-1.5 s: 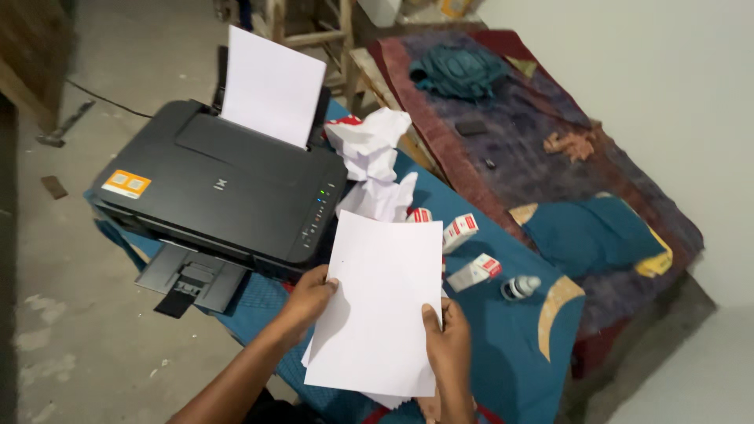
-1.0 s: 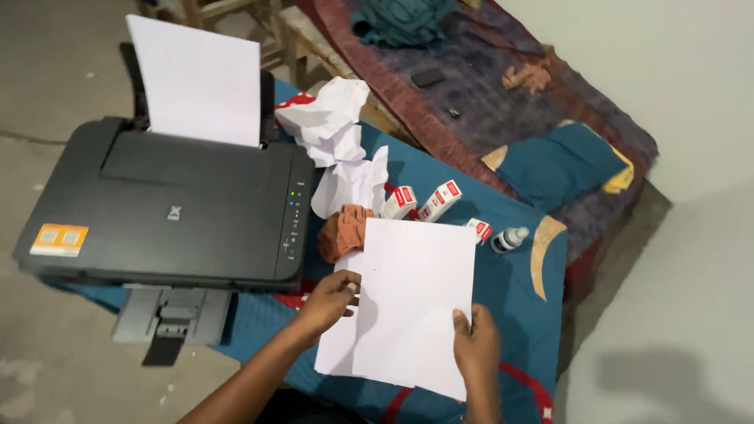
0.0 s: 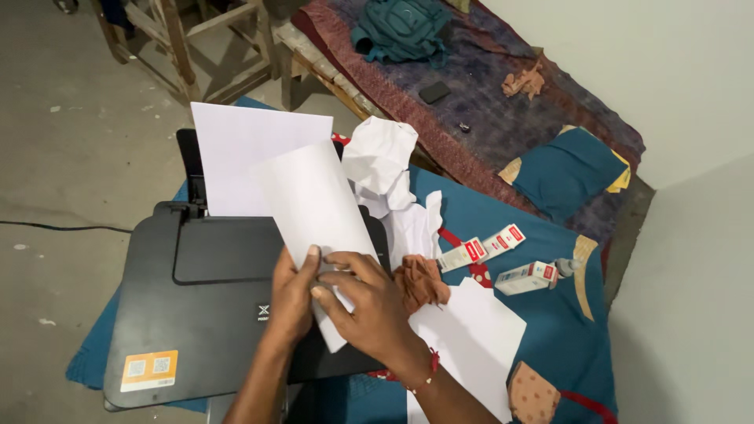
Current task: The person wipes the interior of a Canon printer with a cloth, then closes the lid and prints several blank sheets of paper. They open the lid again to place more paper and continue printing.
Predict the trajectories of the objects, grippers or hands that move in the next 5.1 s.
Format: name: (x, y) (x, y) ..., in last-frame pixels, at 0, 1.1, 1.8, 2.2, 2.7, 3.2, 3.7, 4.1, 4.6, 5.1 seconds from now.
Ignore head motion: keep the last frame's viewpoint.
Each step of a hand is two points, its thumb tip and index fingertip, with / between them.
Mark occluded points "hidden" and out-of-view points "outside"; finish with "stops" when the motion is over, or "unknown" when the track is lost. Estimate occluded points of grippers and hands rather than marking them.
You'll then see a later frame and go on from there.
white paper sheet with small ink marks: (320, 230) (261, 138) (267, 144) (265, 152) (264, 153) (266, 152) (282, 167) stops
left hand: (312, 248)/(317, 233) (232, 145)/(227, 148) (228, 188)/(195, 169) (270, 213)/(253, 196) (271, 214)/(251, 195) (272, 213)/(252, 197) (272, 222)/(253, 207) (307, 282)/(284, 263) (330, 316)/(306, 308) (333, 319)/(310, 310)
right hand: (326, 285)/(330, 267) (334, 138)/(340, 133) (325, 170)/(331, 175) (316, 181)/(323, 178) (331, 155)/(341, 158) (327, 155)/(337, 156) (352, 205)/(368, 184) (380, 260)/(394, 237) (388, 324)/(388, 303) (382, 316)/(385, 296)

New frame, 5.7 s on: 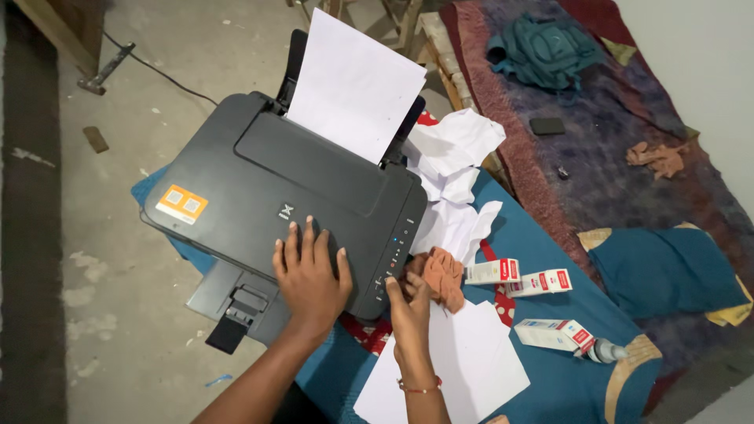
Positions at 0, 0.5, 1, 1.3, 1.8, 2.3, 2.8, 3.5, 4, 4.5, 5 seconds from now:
left hand: (340, 251)/(324, 232) (335, 252)/(322, 233) (329, 260)/(324, 238) (329, 261)/(323, 239) (329, 257)/(318, 235) (328, 261)/(320, 240) (279, 309)/(255, 292) (217, 327)/(197, 326) (208, 323)/(188, 323) (206, 317)/(169, 311) (209, 318)/(184, 315)
right hand: (391, 280)/(403, 273) (369, 280)/(387, 258) (350, 278)/(347, 254) (352, 281)/(350, 254) (353, 282)/(352, 256) (353, 285)/(350, 260) (351, 285)/(348, 266) (280, 357)/(267, 337) (268, 361)/(265, 330) (264, 343)/(265, 314) (255, 364)/(258, 327)

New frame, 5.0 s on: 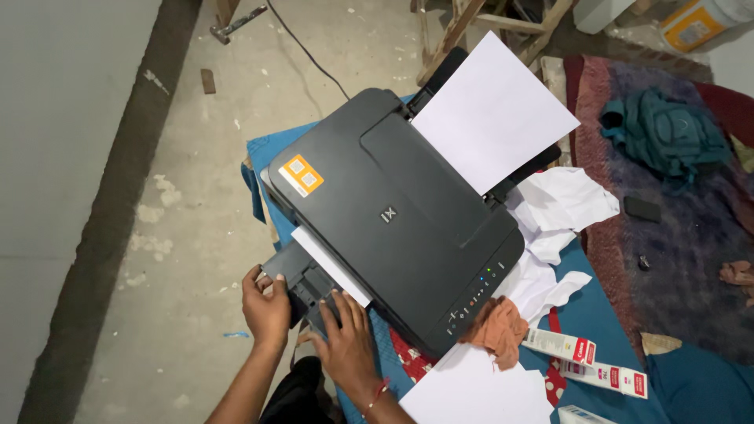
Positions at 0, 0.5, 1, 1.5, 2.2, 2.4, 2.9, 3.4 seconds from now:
white paper sheet with small ink marks: (332, 266) (332, 266) (290, 319) (268, 381) (468, 327) (482, 331) (558, 327) outside
left hand: (279, 277)/(256, 267) (250, 273)/(265, 268) (254, 285)/(250, 286) (203, 287)/(227, 281) (345, 240)/(356, 235) (392, 250)/(392, 238) (477, 256)/(472, 256) (498, 376)/(486, 363)
right hand: (312, 337)/(324, 303) (326, 343)/(337, 329) (295, 370)/(324, 328) (326, 358)/(315, 345) (473, 311)/(459, 324) (512, 304)/(502, 297) (557, 335)/(554, 323) outside

